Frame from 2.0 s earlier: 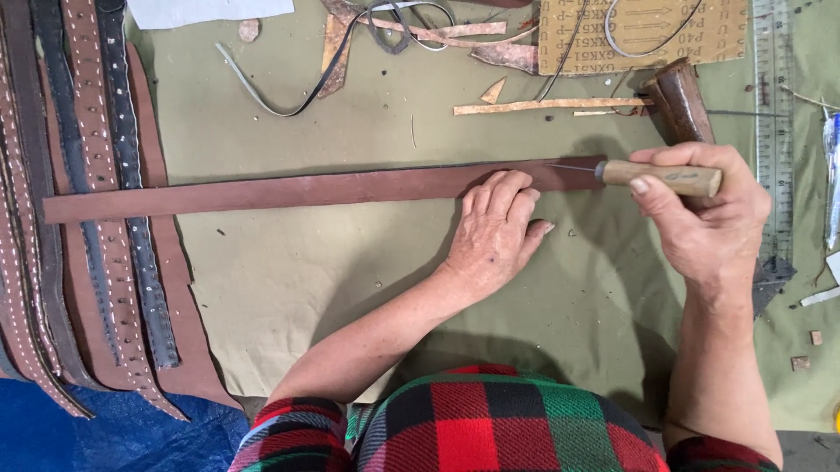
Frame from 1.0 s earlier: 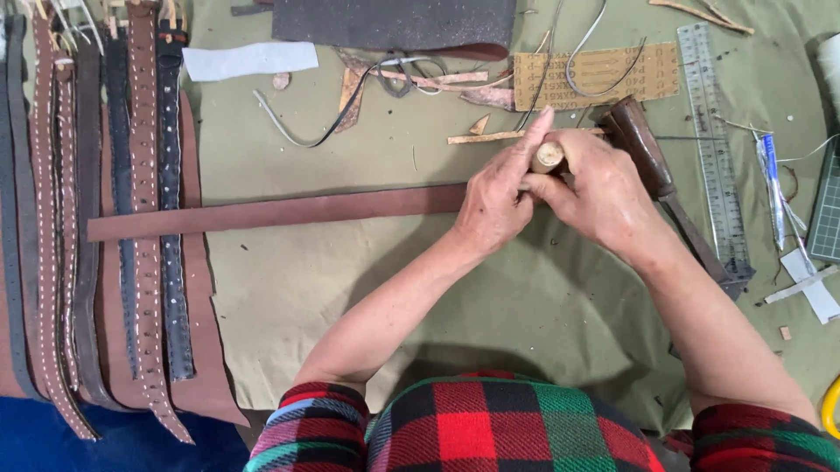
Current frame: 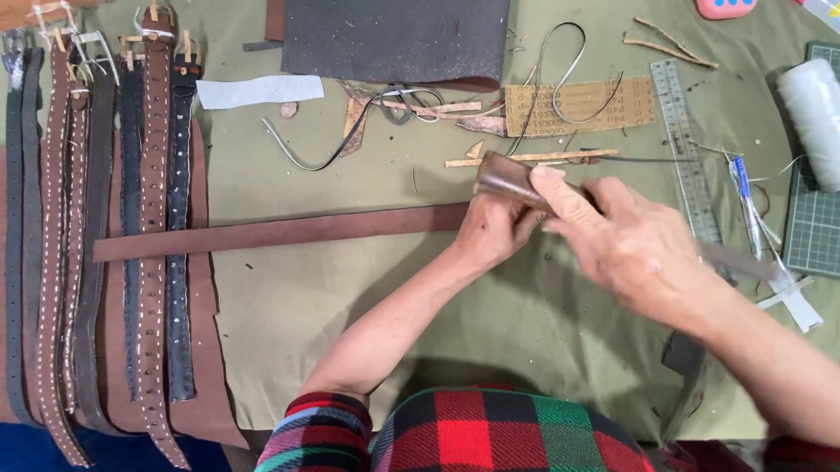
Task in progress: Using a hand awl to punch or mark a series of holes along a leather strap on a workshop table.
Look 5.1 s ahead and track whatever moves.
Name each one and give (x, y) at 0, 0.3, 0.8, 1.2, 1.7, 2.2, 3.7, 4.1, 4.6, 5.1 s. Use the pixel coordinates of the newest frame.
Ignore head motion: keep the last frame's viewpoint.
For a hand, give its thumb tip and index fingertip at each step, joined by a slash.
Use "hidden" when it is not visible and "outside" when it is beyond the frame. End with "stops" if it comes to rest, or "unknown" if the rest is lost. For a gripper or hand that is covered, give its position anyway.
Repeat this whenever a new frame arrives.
wooden-handled awl: (546, 188) (548, 191) (544, 193) (538, 199) (586, 188) (568, 215) (587, 194) (586, 194) stops
heavy chisel with thick dark wooden handle: (617, 223) (779, 242) (649, 198) (635, 174) stops
left hand: (541, 206)/(546, 194) (552, 206)/(557, 175) (551, 207)/(553, 178) (535, 212)/(533, 182) (519, 240)/(514, 202) (518, 239)/(514, 202) stops
right hand: (582, 231)/(576, 179) (664, 240)/(707, 172) (619, 191)/(633, 150) (529, 208)/(535, 172) (604, 185)/(620, 172) (572, 240)/(572, 221) (612, 190)/(624, 182) (612, 191)/(623, 181) (610, 191)/(621, 180) (596, 206)/(610, 184)

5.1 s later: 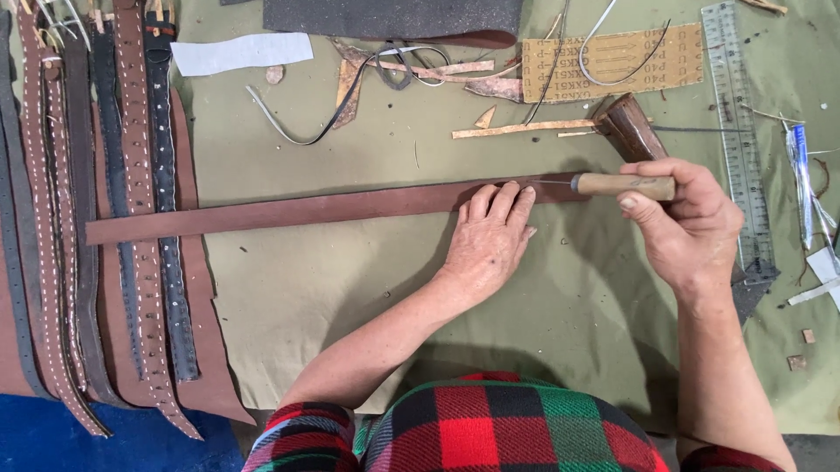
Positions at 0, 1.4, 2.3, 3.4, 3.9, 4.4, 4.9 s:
wooden-handled awl: (604, 184) (557, 172) (558, 175) (560, 186) (601, 176) (567, 212) (578, 213)
heavy chisel with thick dark wooden handle: (659, 163) (678, 193) (645, 197) (653, 159) stops
left hand: (528, 229)/(526, 192) (562, 194)/(568, 160) (562, 196)/(560, 165) (508, 214)/(512, 187) (490, 213)/(513, 181) (495, 221)/(517, 186) (512, 222)/(517, 190)
right hand: (623, 196)/(641, 170) (645, 187)/(679, 129) (593, 203)/(613, 134) (567, 190)/(568, 157) (630, 163)/(654, 162) (595, 247)/(576, 253) (576, 228)/(588, 212)

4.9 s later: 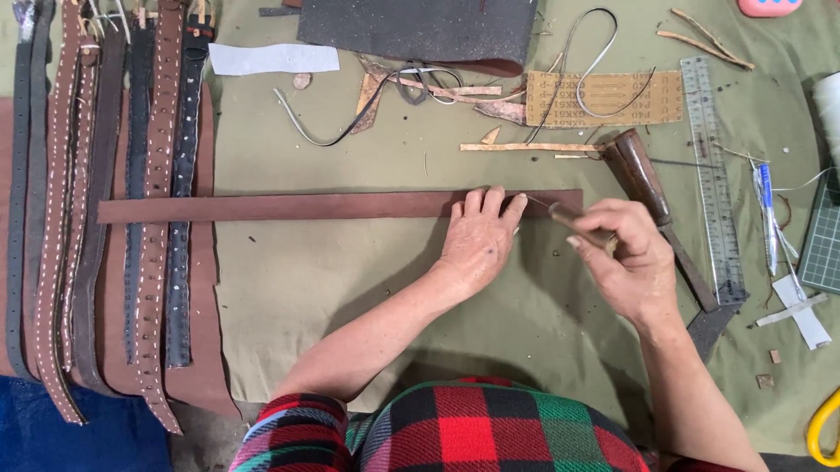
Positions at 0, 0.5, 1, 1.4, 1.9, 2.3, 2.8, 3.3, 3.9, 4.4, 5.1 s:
wooden-handled awl: (575, 222) (634, 194) (596, 198) (592, 198) (589, 198) (586, 197) (572, 197) (547, 193) (551, 196) (549, 198) (547, 189)
heavy chisel with thick dark wooden handle: (660, 216) (660, 216) (660, 216) (660, 216) (660, 216) (660, 216) (660, 216) (660, 216) (655, 225) (628, 221) (662, 221)
left hand: (512, 232)/(518, 203) (505, 229)/(518, 199) (501, 233)/(517, 205) (499, 233)/(517, 203) (500, 233)/(517, 205) (498, 235)/(517, 205) (503, 235)/(517, 206) (536, 208)/(535, 143) (558, 208)/(555, 179) (556, 204)/(545, 204) (553, 205)/(549, 177)
right hand: (573, 235)/(584, 220) (643, 221)/(667, 198) (620, 199)/(629, 189) (614, 197)/(622, 189) (611, 197)/(619, 189) (609, 196)/(618, 188) (577, 205)/(593, 181) (522, 205)/(532, 178) (636, 222)/(659, 191) (588, 228)/(590, 168) (644, 220)/(664, 186)

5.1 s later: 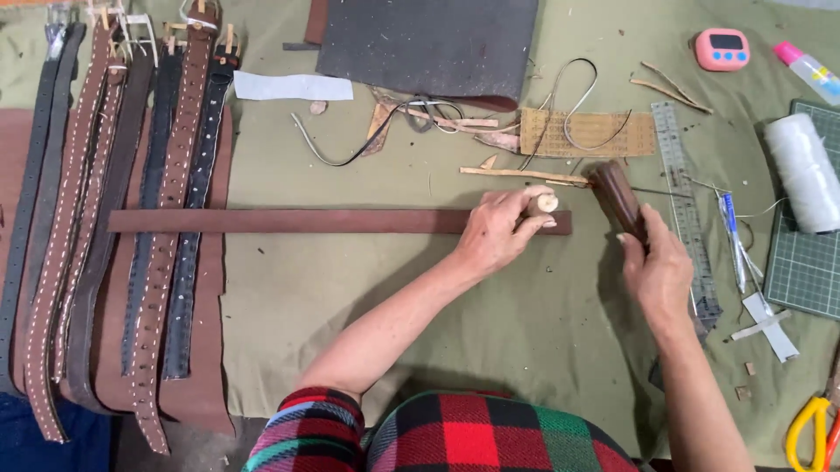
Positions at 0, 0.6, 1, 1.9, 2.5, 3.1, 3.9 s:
wooden-handled awl: (543, 205) (539, 214) (568, 209) (576, 220) (581, 205) (582, 210) (574, 211)
heavy chisel with thick dark wooden handle: (644, 237) (626, 185) stops
left hand: (549, 219)/(546, 194) (510, 241)/(512, 209) (507, 253)/(508, 218) (509, 249)/(507, 215) (510, 253)/(507, 219) stops
right hand: (628, 236)/(645, 206) (533, 221)/(544, 195) (590, 210)/(601, 190) (600, 237)/(606, 234) (617, 206)/(631, 192) (615, 207)/(626, 197) (605, 208)/(616, 198)

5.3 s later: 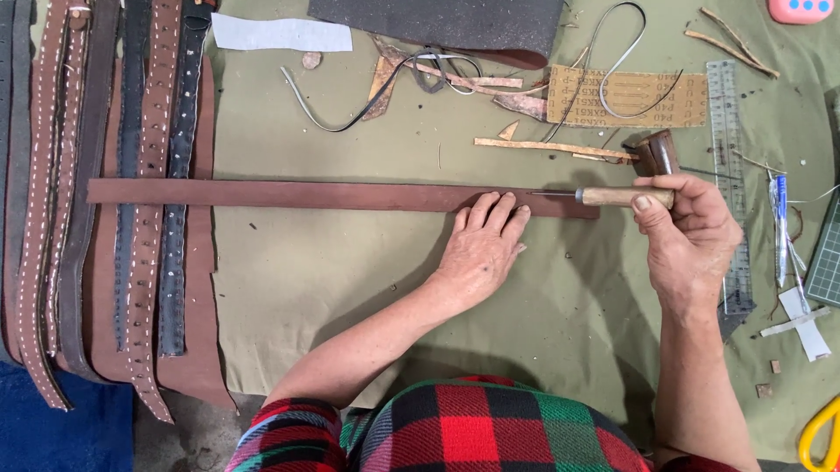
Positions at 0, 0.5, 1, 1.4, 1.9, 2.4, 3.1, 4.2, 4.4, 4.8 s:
wooden-handled awl: (602, 197) (600, 197) (585, 183) (571, 186) (567, 183) (561, 182) (557, 189) (589, 197) (597, 197) (591, 220)
heavy chisel with thick dark wooden handle: (665, 167) (665, 167) (665, 167) (665, 167) (682, 213) outside (689, 233) (665, 229) stops
left hand: (519, 244)/(523, 210) (519, 244)/(522, 210) (518, 243)/(522, 210) (548, 210)/(546, 139) (567, 202)/(574, 166) (561, 199)/(570, 166) (559, 207)/(568, 180) (516, 232)/(522, 202) stops
right hand: (638, 195)/(655, 182) (635, 194)/(650, 181) (595, 176)/(602, 167) (561, 188)/(574, 157) (647, 197)/(678, 167) (782, 252)/outside (655, 214)/(698, 166) (612, 200)/(634, 179) (628, 191)/(649, 196) (607, 247)/(607, 246)

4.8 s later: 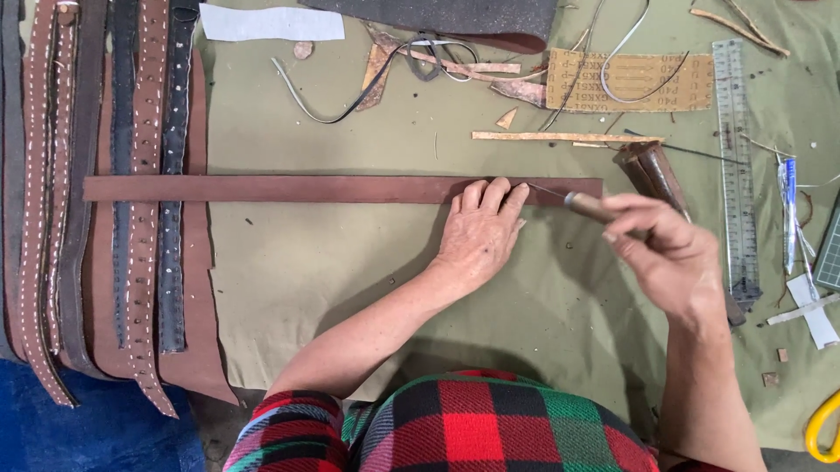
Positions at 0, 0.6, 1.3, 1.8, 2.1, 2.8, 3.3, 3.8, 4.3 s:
wooden-handled awl: (593, 207) (612, 218) (601, 203) (593, 198) (591, 198) (589, 196) (580, 189) (528, 158) (535, 179)
heavy chisel with thick dark wooden handle: (676, 212) (676, 212) (676, 212) (676, 212) (676, 212) (676, 212) (676, 212) (676, 212) (684, 232)
left hand: (515, 222)/(520, 188) (517, 223)/(520, 188) (516, 227)/(520, 193) (516, 226)/(521, 192) (516, 226)/(521, 192) (516, 227)/(520, 191) (515, 226)/(519, 192) (528, 201)/(512, 139) (549, 194)/(555, 169)
right hand: (610, 235)/(610, 234) (639, 229)/(652, 215) (636, 208)/(643, 207) (626, 203)/(635, 200) (624, 202)/(631, 199) (623, 201)/(630, 198) (603, 192)/(610, 183) (541, 172)/(527, 144) (635, 205)/(665, 170)

